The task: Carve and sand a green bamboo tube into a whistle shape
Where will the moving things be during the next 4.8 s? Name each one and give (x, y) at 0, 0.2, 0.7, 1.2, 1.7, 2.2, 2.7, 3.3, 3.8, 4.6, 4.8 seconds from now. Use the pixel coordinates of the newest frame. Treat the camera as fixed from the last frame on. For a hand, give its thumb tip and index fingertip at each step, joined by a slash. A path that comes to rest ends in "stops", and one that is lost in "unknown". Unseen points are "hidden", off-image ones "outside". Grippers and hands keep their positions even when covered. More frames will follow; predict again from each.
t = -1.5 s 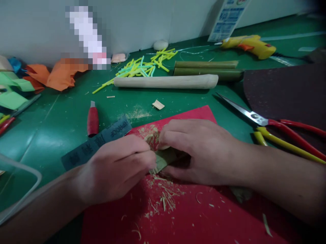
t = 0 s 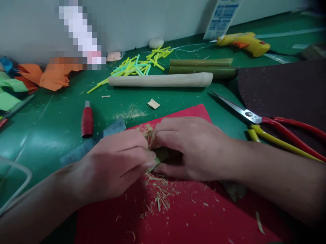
left hand: (146, 162)/(148, 170) (145, 161)/(148, 169) (144, 162)/(146, 168) (143, 164)/(144, 169) (144, 165)/(143, 171) (144, 164)/(143, 170) (145, 162)/(144, 170) (144, 163)/(142, 171) (140, 166)/(138, 174) (142, 161)/(141, 166) (140, 162)/(141, 168)

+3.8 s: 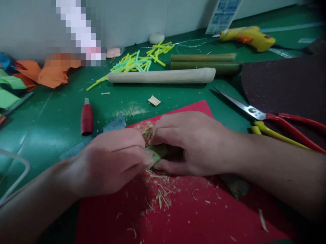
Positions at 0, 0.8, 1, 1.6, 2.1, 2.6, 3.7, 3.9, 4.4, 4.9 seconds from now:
green bamboo tube with carved end: (162, 152) (159, 156) (160, 158) (161, 160) (162, 156) (162, 155) (160, 153) stops
left hand: (143, 163)/(140, 171) (144, 158)/(144, 163) (142, 160)/(143, 166) (142, 160)/(142, 164) (140, 154)/(146, 152) (142, 164)/(150, 159) (134, 161)/(143, 160) (134, 162)/(143, 160) (135, 161)/(143, 158) (132, 160)/(142, 159)

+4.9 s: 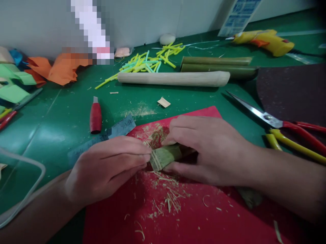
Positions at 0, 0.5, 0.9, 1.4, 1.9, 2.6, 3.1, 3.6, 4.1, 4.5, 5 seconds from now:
green bamboo tube with carved end: (170, 155) (173, 153) (171, 149) (171, 150) (172, 150) (173, 149) (170, 147) (170, 145) (169, 144) (170, 142) (172, 140)
left hand: (142, 162)/(152, 161) (144, 163)/(154, 163) (143, 157)/(152, 158) (145, 158)/(155, 157) (140, 157)/(153, 159) (153, 155)/(159, 154) (153, 147)/(152, 141) (153, 151)/(148, 147) (151, 140)/(143, 147) (154, 144)/(144, 151) (155, 140)/(146, 146)
right hand: (167, 161)/(173, 152) (167, 161)/(170, 149) (169, 155)/(172, 147) (169, 157)/(171, 147) (171, 155)/(171, 148) (170, 155)/(173, 147) (164, 153)/(165, 144) (165, 151)/(169, 146) (165, 150)/(171, 147) (164, 147)/(171, 144) (164, 144)/(172, 142)

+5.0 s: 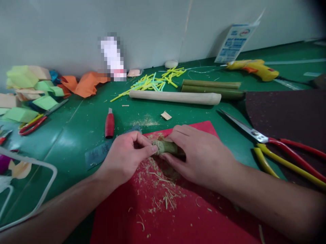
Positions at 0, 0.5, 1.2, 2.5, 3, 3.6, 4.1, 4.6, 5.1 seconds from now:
green bamboo tube with carved end: (171, 147) (171, 144) (173, 144) (173, 140) (177, 154) (179, 155) (177, 141) (175, 142) (184, 165)
left hand: (157, 145)/(149, 150) (157, 140)/(149, 146) (159, 131)/(150, 140) (159, 134)/(153, 141) (156, 140)/(149, 147) (157, 139)/(150, 147) (158, 139)/(151, 148) (157, 141)/(150, 149) (157, 143)/(150, 150)
right hand: (164, 150)/(171, 149) (165, 146)/(174, 147) (165, 146)/(172, 144) (168, 143)/(169, 139) (163, 139)/(164, 148) (165, 141)/(166, 147) (169, 143)/(177, 145) (163, 144)/(167, 149) (162, 142)/(165, 148)

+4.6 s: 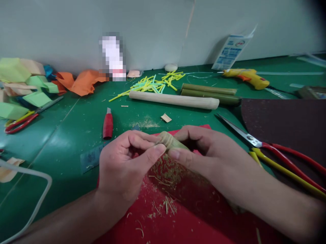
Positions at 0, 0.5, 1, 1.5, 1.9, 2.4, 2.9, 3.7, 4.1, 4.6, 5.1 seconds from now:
green bamboo tube with carved end: (178, 146) (188, 170) (178, 147) (180, 146) (175, 147) (174, 146) (175, 153) (177, 153) (177, 152) stops
left hand: (161, 144)/(154, 152) (161, 146)/(154, 154) (159, 146)/(154, 155) (160, 145)/(153, 153) (154, 134)/(150, 140) (155, 141)/(154, 139) (157, 144)/(157, 141) (157, 150)/(161, 149) (159, 150)/(165, 153) (161, 149)/(167, 153) (158, 146)/(162, 151)
right hand: (166, 147)/(169, 152) (166, 146)/(168, 152) (167, 147)/(170, 151) (171, 149)/(172, 148) (171, 151)/(171, 149) (172, 147)/(170, 146) (170, 156)/(170, 149) (168, 155)/(173, 152) stops

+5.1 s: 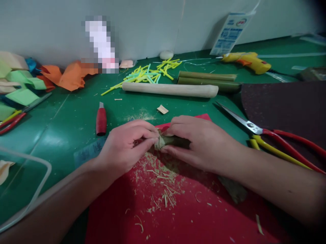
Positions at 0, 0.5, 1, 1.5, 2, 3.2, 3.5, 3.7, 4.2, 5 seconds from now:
left hand: (154, 139)/(158, 144) (155, 139)/(159, 143) (151, 138)/(157, 139) (153, 138)/(158, 140) (156, 136)/(159, 140) (151, 133)/(155, 135) (153, 135)/(158, 136) (154, 136)/(159, 136) (155, 135)/(154, 131) (157, 134)/(155, 133)
right hand: (163, 147)/(166, 144) (163, 146)/(165, 143) (164, 139)/(163, 135) (162, 142)/(164, 139) (162, 142)/(162, 137) (163, 142)/(162, 137) (164, 140)/(162, 133) (165, 141)/(164, 134) (166, 140)/(168, 135) (166, 141)/(171, 138)

